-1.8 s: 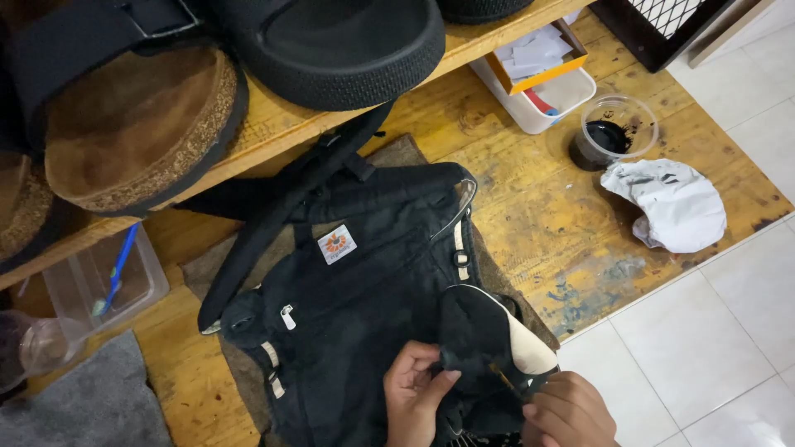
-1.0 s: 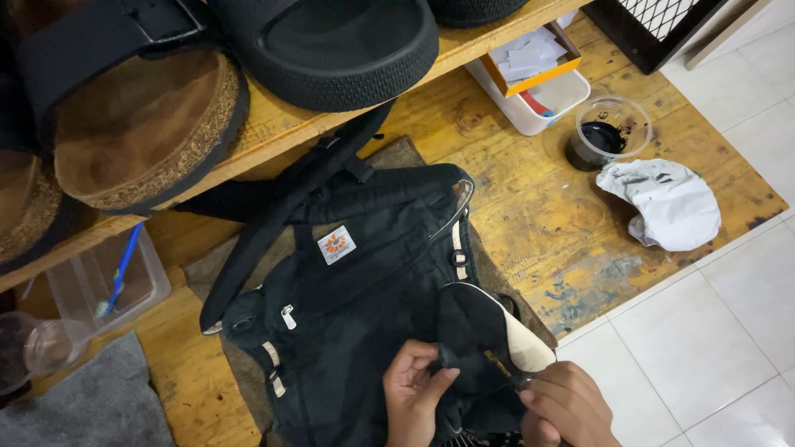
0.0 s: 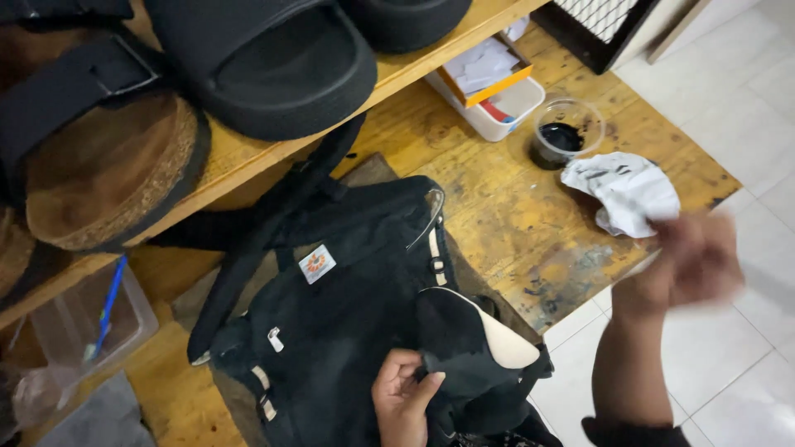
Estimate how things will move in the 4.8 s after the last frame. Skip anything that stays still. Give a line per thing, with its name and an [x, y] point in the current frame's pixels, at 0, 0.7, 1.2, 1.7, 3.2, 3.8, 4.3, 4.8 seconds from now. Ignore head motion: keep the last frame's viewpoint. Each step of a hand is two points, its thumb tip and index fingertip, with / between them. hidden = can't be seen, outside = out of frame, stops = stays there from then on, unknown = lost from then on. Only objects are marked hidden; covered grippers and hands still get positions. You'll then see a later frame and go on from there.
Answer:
thin black paintbrush with gold ferrule: [553, 257] [607, 120] [602, 120] [624, 123] [482, 387] [476, 388] [481, 394] [486, 395]
right hand: [689, 220]/[651, 234] [587, 113]/[579, 137] [583, 114]/[576, 130] [605, 114]/[593, 126] [501, 417]/[495, 404] [501, 423]/[489, 406] [501, 422]/[492, 409] [511, 420]/[497, 409]

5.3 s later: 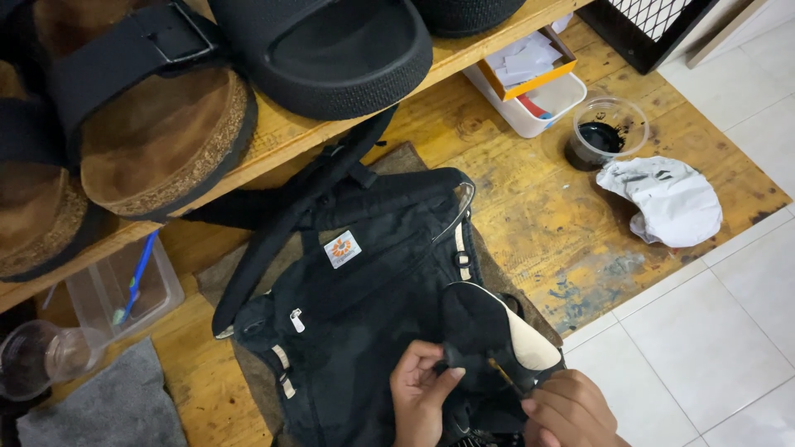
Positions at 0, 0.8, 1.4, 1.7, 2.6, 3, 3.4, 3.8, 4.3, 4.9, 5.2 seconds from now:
thin black paintbrush with gold ferrule: [514, 389] [609, 232] [674, 124] [649, 125] [562, 314] [521, 402] [517, 395] [514, 391] [520, 392] [513, 397] [512, 394]
right hand: [544, 420]/[524, 403] [588, 383]/[592, 400] [654, 112]/[632, 129] [631, 116]/[618, 135] [688, 292]/[667, 291] [527, 429]/[531, 423] [530, 429]/[526, 409] [533, 427]/[526, 407] [539, 426]/[531, 411] [527, 428]/[526, 413] [534, 428]/[526, 411]

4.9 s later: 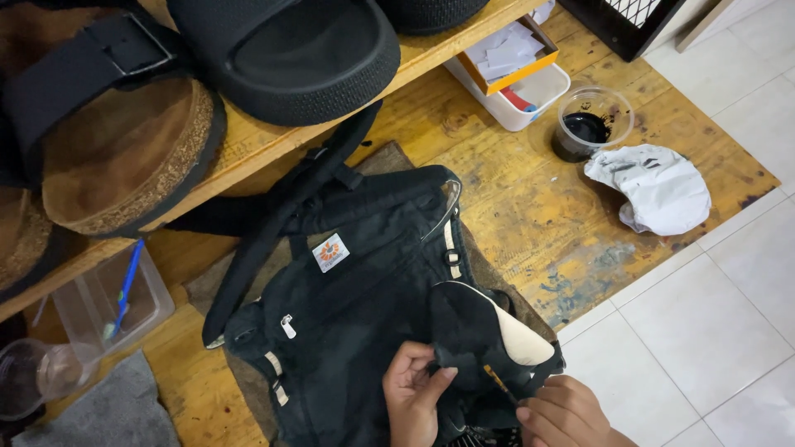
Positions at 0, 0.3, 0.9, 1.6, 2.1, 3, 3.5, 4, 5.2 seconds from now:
thin black paintbrush with gold ferrule: [508, 394] [506, 392] [517, 389] [522, 389] [509, 384] [521, 387] [756, 384] [656, 113] [760, 233]
right hand: [524, 425]/[522, 409] [528, 426]/[520, 409] [538, 417]/[529, 407] [554, 422]/[532, 407] [541, 428]/[521, 403] [559, 428]/[533, 405] [699, 343]/[690, 345] [637, 105]/[618, 126] [714, 198]/[682, 200]

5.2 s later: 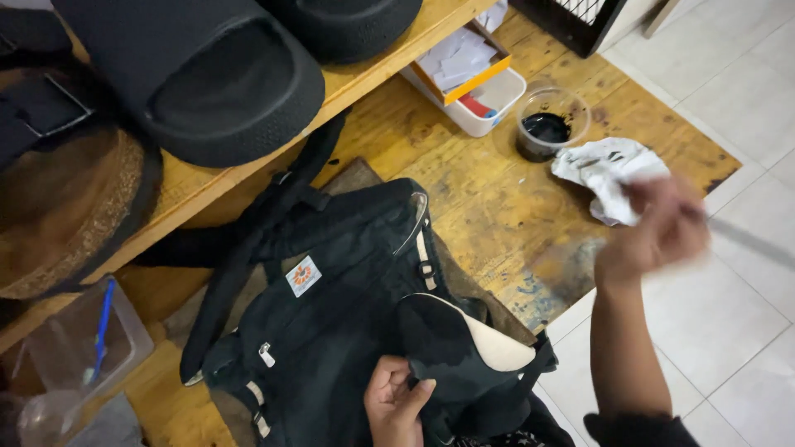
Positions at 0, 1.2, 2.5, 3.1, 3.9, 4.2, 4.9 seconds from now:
thin black paintbrush with gold ferrule: [708, 221] [501, 396] [497, 392] [499, 391] [687, 196] [598, 118] [585, 115]
right hand: [661, 190]/[634, 194] [514, 409]/[514, 412] [517, 421]/[513, 408] [527, 428]/[515, 408] [652, 169]/[620, 182] [573, 111]/[563, 127] [560, 111]/[556, 136]

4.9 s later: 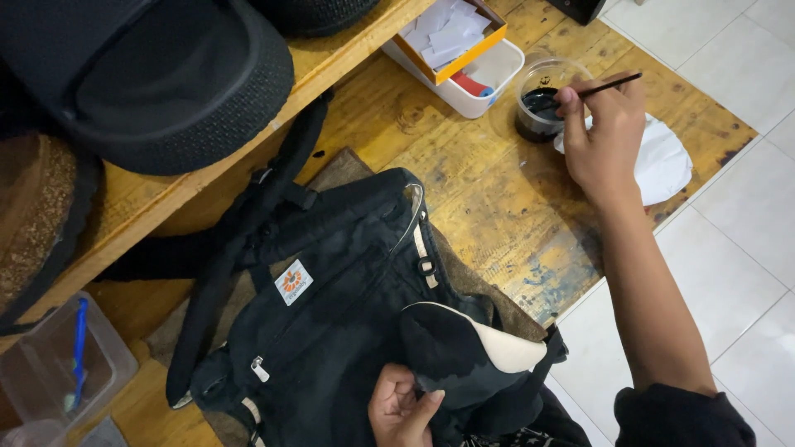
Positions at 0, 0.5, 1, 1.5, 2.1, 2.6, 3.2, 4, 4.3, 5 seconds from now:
thin black paintbrush with gold ferrule: [594, 91] [588, 91] [558, 249] [526, 408] [525, 407] [519, 402] [517, 405] [513, 407] [515, 409] [515, 398]
right hand: [566, 87]/[561, 115] [564, 88]/[560, 114] [706, 265]/[659, 275] [530, 417]/[542, 422] [562, 439]/[538, 418] [556, 444]/[533, 418] [524, 426]/[530, 420] [522, 430]/[523, 419] [521, 434]/[526, 423] [548, 440]/[530, 419]

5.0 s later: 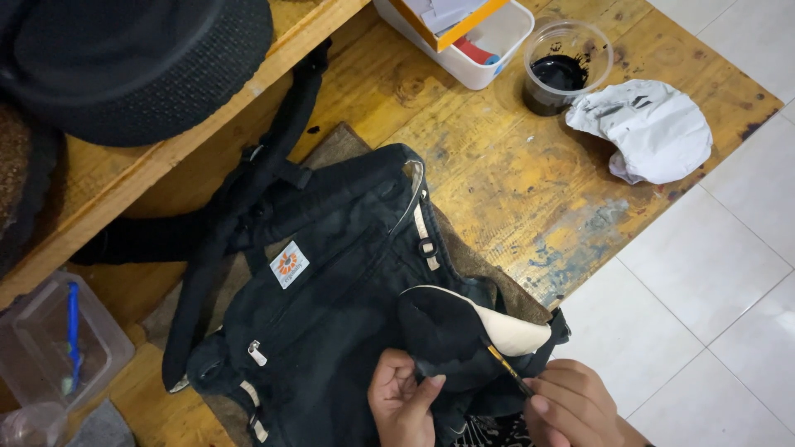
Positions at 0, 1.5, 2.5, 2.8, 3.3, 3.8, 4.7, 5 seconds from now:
thin black paintbrush with gold ferrule: [520, 382] [525, 396] [525, 395] [527, 397] [521, 392] [555, 402] [611, 341] [628, 336]
black baby carrier with cream lining: [338, 333] [335, 332] [335, 332] [336, 332] [336, 332] [337, 334] [351, 355] [350, 351]
left hand: [442, 374]/[414, 377] [441, 370]/[416, 374] [441, 371]/[420, 374] [441, 370]/[418, 373] [441, 371]/[417, 374] [440, 368]/[420, 372] [451, 374]/[451, 367] [448, 368]/[443, 349]
right hand: [555, 426]/[536, 404] [528, 410]/[538, 414] [534, 413]/[536, 413] [528, 405]/[540, 414] [541, 415]/[537, 412] [590, 435]/[581, 418] [587, 351]/[604, 334] [608, 338]/[624, 324]

